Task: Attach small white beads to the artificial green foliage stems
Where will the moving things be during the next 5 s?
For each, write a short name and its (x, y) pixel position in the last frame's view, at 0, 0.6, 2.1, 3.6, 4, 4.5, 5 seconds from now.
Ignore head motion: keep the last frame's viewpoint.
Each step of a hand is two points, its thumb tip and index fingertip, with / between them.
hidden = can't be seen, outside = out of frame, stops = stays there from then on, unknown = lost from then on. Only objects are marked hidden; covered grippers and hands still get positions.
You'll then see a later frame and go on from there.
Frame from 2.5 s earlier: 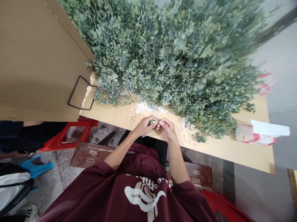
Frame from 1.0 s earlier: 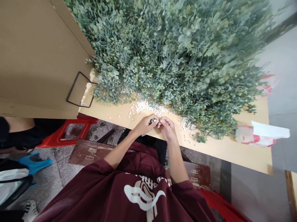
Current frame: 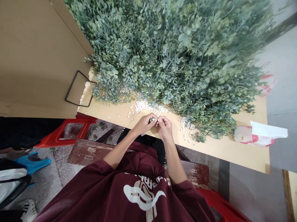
small green foliage sprig: (152, 120) (151, 119) (147, 116) (149, 120) (152, 122) stops
left hand: (158, 119)/(157, 122) (157, 119)/(156, 121) (155, 119)/(150, 118) (157, 121)/(158, 120) (158, 124)/(159, 123) stops

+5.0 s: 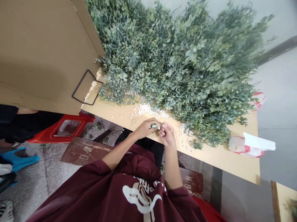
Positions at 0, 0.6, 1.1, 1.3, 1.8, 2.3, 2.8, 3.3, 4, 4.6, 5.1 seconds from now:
small green foliage sprig: (154, 126) (154, 126) (154, 126) (154, 126) (154, 126) (153, 124) (153, 124) (174, 156) hidden hidden hidden
small green foliage sprig: hidden hidden hidden hidden hidden hidden hidden hidden hidden (153, 116) (158, 129)
left hand: (159, 127)/(160, 128) (159, 127)/(159, 128) (158, 127)/(159, 128) (157, 128)/(159, 128) (157, 127)/(158, 127) (157, 125)/(158, 125) (158, 125)/(158, 126) (174, 166)/(180, 151) (159, 114)/(161, 112) (151, 115)/(149, 116) (160, 132)/(159, 122)
right hand: (163, 124)/(163, 128) (162, 124)/(162, 127) (161, 124)/(161, 127) (161, 123)/(161, 127) (161, 123)/(160, 127) (161, 123)/(160, 124) (160, 126)/(159, 125) (191, 134)/(185, 129) (167, 129)/(166, 121) (168, 128)/(167, 129) (164, 136)/(163, 136)

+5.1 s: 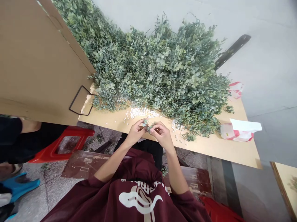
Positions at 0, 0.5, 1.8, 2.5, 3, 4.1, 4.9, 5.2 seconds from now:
small green foliage sprig: (147, 126) (140, 125) (150, 130) (150, 131) (150, 130) (140, 120) (145, 123) (145, 124)
left hand: (149, 127)/(148, 120) (143, 121)/(144, 119) (153, 124)/(152, 129) (153, 124)/(153, 130) (153, 122)/(152, 128) (137, 120)/(139, 113) (144, 123)/(147, 121) (144, 124)/(148, 122)
right hand: (151, 130)/(151, 131) (154, 126)/(154, 127) (157, 125)/(156, 126) (156, 124)/(156, 127) (155, 122)/(155, 123) (144, 127)/(145, 125) (153, 122)/(152, 121) (155, 122)/(154, 122)

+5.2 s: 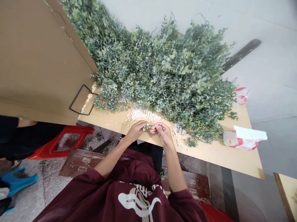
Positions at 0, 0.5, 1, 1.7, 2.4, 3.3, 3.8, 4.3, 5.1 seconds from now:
right hand: (157, 126)/(155, 125) (156, 124)/(154, 125) (154, 125)/(153, 126) (154, 125)/(152, 126) (153, 124)/(151, 126) stops

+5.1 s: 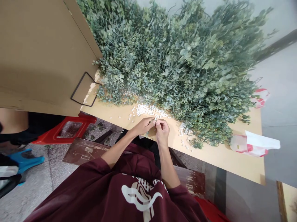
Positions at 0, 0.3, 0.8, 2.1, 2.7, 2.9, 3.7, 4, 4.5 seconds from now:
small green foliage sprig: (152, 121) (151, 121) (151, 121) (155, 121) (156, 126) (156, 127) stops
left hand: (156, 121)/(153, 126) (156, 120)/(153, 126) (156, 120)/(153, 125) (158, 121)/(157, 120) (157, 125)/(161, 125) (160, 128)/(161, 126) stops
right hand: (157, 122)/(156, 123) (157, 122)/(156, 122) (158, 124)/(157, 121) (164, 128)/(163, 126) (165, 126)/(163, 126) (165, 126)/(163, 128) stops

